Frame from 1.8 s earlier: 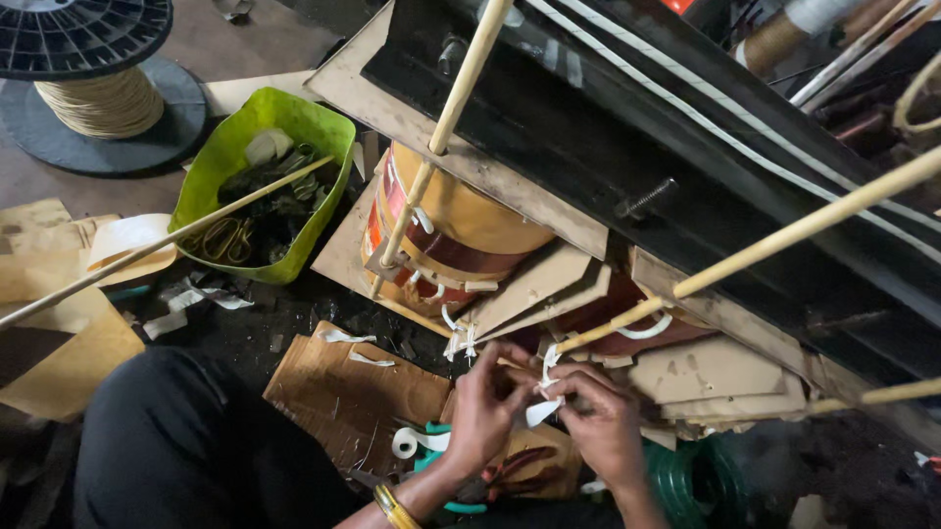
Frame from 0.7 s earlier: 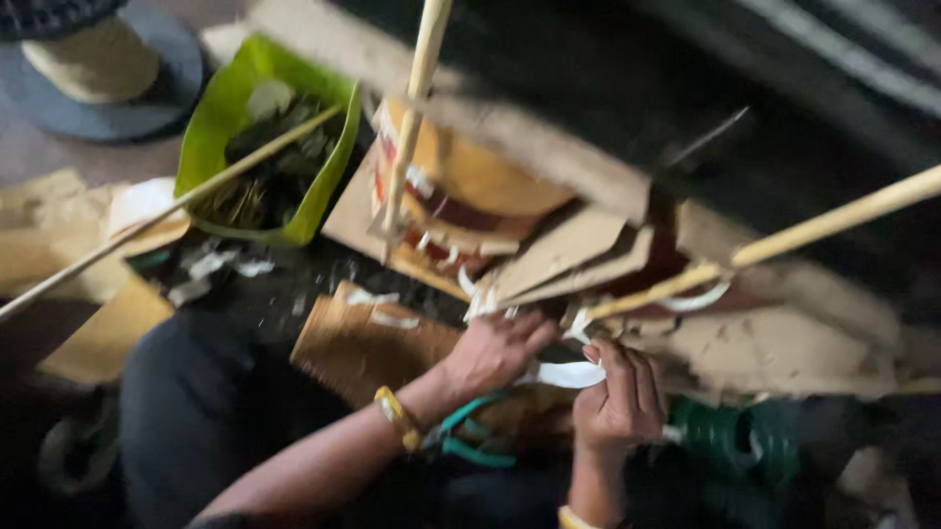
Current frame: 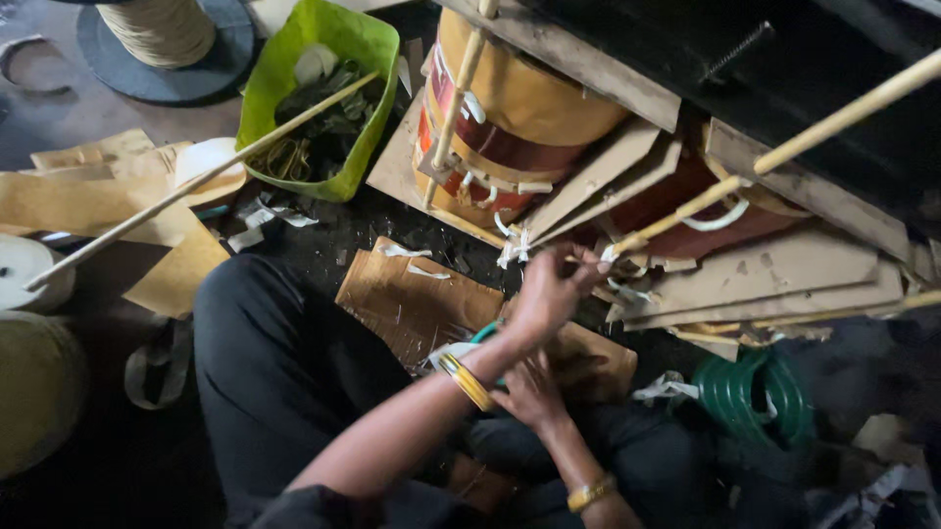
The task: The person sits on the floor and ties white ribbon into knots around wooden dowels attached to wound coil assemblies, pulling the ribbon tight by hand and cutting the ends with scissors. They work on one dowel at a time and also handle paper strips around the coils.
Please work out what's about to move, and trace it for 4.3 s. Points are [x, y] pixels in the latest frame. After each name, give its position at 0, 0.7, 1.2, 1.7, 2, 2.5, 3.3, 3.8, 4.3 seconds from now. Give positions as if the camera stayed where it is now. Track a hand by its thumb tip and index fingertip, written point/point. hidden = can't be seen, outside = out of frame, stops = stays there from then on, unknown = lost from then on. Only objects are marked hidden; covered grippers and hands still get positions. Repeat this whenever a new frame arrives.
white ribbon strip: [453, 353] [453, 353] [453, 353] [453, 353] [488, 355] [549, 358] [776, 398] [741, 267] [731, 211]
teal-handled cutters: [502, 384] [507, 403] [624, 314] [629, 310] [626, 303] [556, 381] stops
left hand: [607, 265]/[592, 268] [597, 268]/[605, 284] [594, 284]/[606, 300] [600, 291]/[610, 305] [598, 292]/[602, 308] [559, 328]/[578, 320] [573, 192]/[554, 176] [737, 102]/[731, 95] [668, 222]/[665, 196]
right hand: [482, 391]/[489, 342] [522, 399]/[500, 375] [615, 332]/[614, 309] [616, 325]/[621, 308] [613, 312]/[613, 298] [568, 352]/[558, 339] [928, 190]/outside [781, 137]/[784, 108] [713, 211]/[714, 212]

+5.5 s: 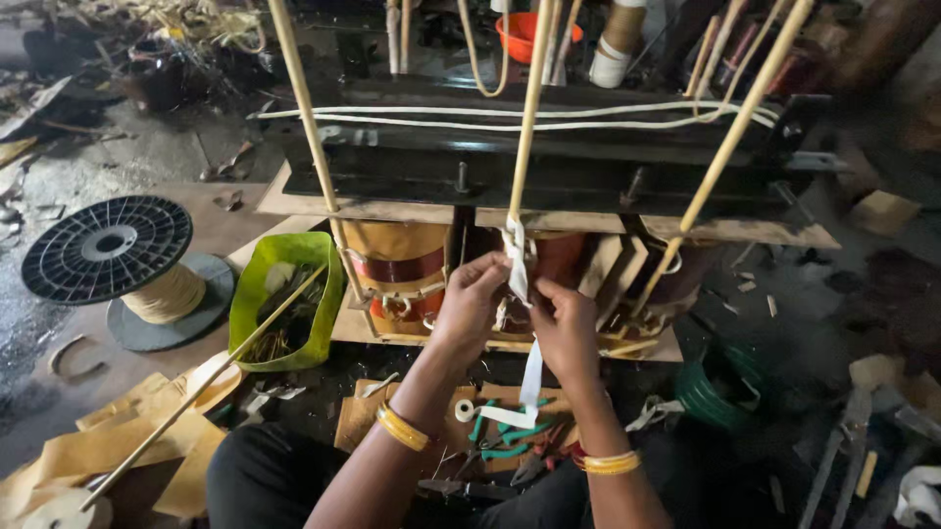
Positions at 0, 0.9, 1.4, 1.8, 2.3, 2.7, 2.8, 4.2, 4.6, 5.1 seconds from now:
white ribbon strip: [520, 287] [519, 254] [522, 245] [517, 234] [527, 257] [550, 269] [551, 269] [517, 237] [516, 243] [523, 243]
teal-handled cutters: [507, 444] [507, 444] [507, 444] [507, 444] [507, 444] [507, 444] [507, 444] [507, 444] [537, 385] [578, 304]
left hand: [507, 268]/[523, 268] [513, 264]/[518, 270] [518, 257]/[511, 249] [513, 296]/[488, 255] [525, 269]/[519, 256] [513, 257]/[504, 242] [517, 258]/[503, 240] [526, 241]/[520, 262] [516, 244]/[518, 252] [518, 257]/[531, 262]
right hand: [523, 300]/[533, 277] [537, 244]/[528, 254] [532, 270]/[519, 280] [564, 173]/[551, 194] [541, 265]/[516, 236] [534, 255]/[530, 245] [535, 259]/[532, 249] [527, 426]/[523, 393] [508, 428]/[485, 397] [589, 328]/[592, 330]

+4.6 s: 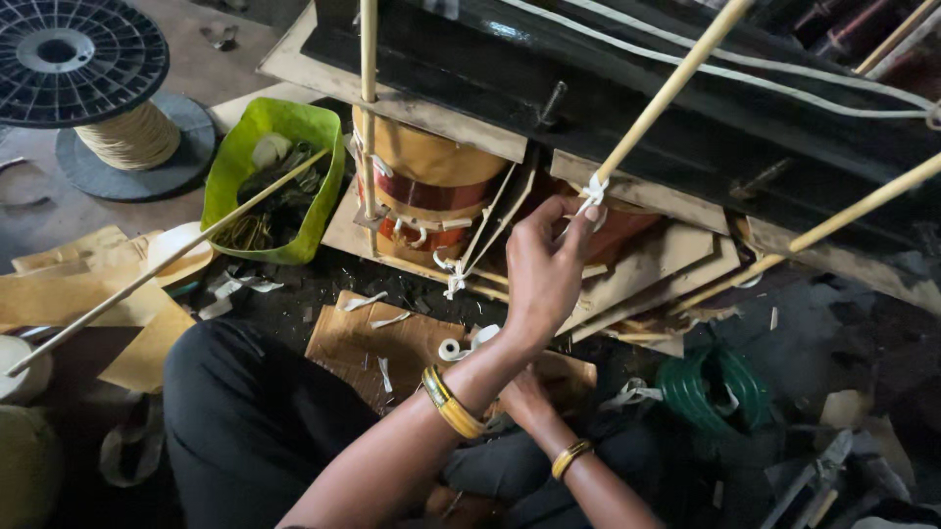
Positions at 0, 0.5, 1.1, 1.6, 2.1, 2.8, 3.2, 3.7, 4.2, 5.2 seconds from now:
white ribbon strip: [591, 203] [598, 205] [606, 206] [599, 203] [544, 226] [464, 260] [415, 205] [433, 152] [429, 147] [385, 146]
teal-handled cutters: [565, 348] [642, 297] [634, 234] [635, 235] [570, 361] [418, 401] stops
left hand: [595, 206]/[589, 214] [587, 220]/[603, 233] [598, 221]/[605, 239] [593, 213]/[603, 232] [500, 220]/[502, 227] [274, 149]/[261, 122] [364, 56]/[368, 44] [373, 164]/[374, 162] [397, 139]/[404, 146] [333, 139]/[357, 153]
right hand: [496, 381]/[480, 343] [626, 315]/[626, 315] [619, 255]/[619, 222] [627, 252]/[631, 241] [557, 388]/[577, 382] [480, 94]/[478, 81] [426, 75]/[416, 57] [428, 159]/[438, 158] [404, 137]/[410, 135] [400, 163]/[390, 164]

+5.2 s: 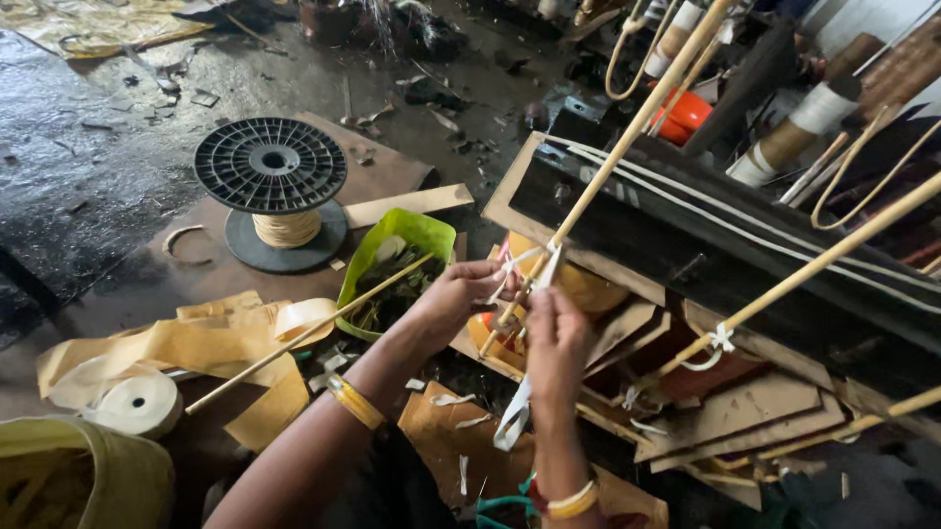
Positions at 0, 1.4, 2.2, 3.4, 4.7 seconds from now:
white ribbon strip: [540, 279] [561, 268] [562, 280] [573, 307] [520, 386]
left hand: [503, 268]/[518, 281] [553, 284]/[539, 275] [518, 292]/[524, 272] [550, 293]/[548, 283] [544, 268]/[520, 253]
right hand: [548, 293]/[535, 291] [571, 271]/[563, 270] [570, 265]/[555, 262] [573, 283]/[558, 265] [518, 522]/[502, 487]

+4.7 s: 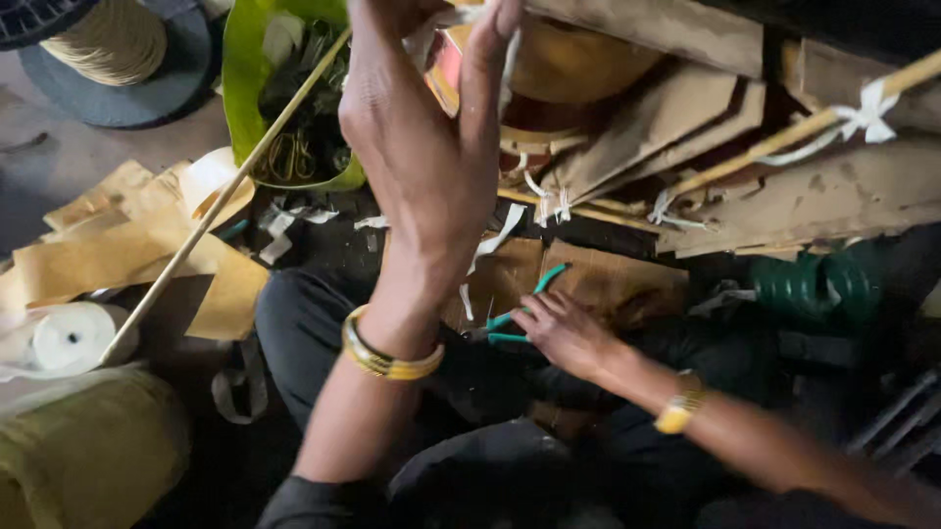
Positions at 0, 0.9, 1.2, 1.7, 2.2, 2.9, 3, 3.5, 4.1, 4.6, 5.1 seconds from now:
white ribbon strip: [497, 235] [498, 243] [482, 246] [470, 244] [456, 241] [486, 263] [487, 255] [485, 204] [485, 165] [486, 174] [476, 154]
teal-handled cutters: [507, 326] [587, 210] [566, 91] [573, 69] [559, 145] [498, 333] stops
left hand: [489, 30]/[429, 1] [474, 29]/[469, 23] [471, 29]/[479, 27] [504, 63]/[476, 50] [376, 57]/[368, 49] [385, 190]/[389, 170] [378, 149]/[379, 113] [423, 139]/[422, 130] [460, 180]/[458, 158] [463, 188]/[463, 168] [446, 163]/[438, 115]
right hand: [529, 337]/[507, 308] [568, 232]/[564, 235] [535, 127]/[527, 121] [551, 116]/[537, 99] [525, 192]/[537, 192] [540, 193]/[530, 185] [525, 158]/[520, 149] [487, 163]/[488, 161] [483, 186]/[487, 181] [485, 186]/[489, 171] [467, 164]/[460, 155]

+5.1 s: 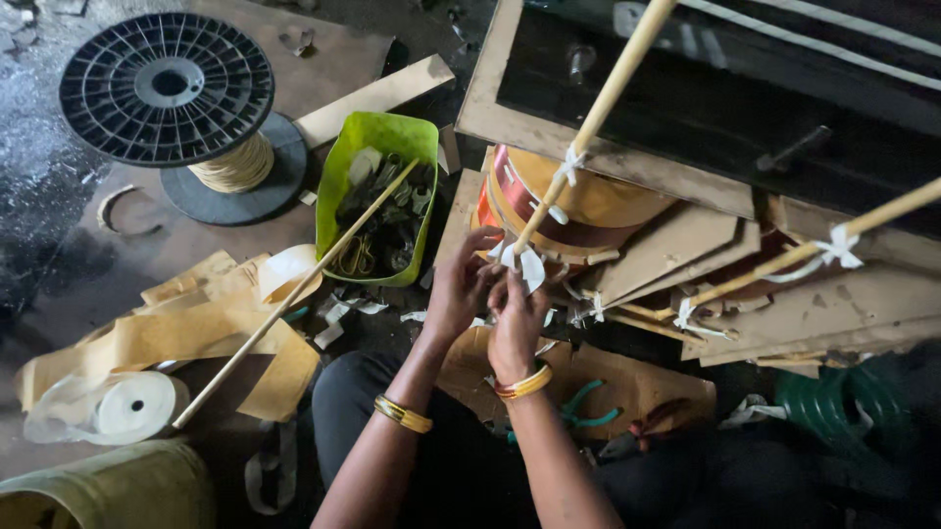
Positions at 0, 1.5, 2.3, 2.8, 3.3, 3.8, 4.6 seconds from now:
white ribbon strip: [523, 264] [523, 273] [527, 272] [513, 275] [513, 303] [522, 294] [518, 274]
left hand: [496, 270]/[493, 233] [509, 286]/[514, 292] [500, 300]/[505, 284] [504, 282]/[504, 281] [508, 290]/[506, 277] [524, 292]/[519, 284] [519, 300]/[517, 279]
right hand: [514, 272]/[508, 265] [528, 278]/[527, 279] [556, 276]/[554, 293] [525, 294]/[525, 288] [542, 283]/[514, 272] [527, 284]/[523, 274] [551, 286]/[528, 271]

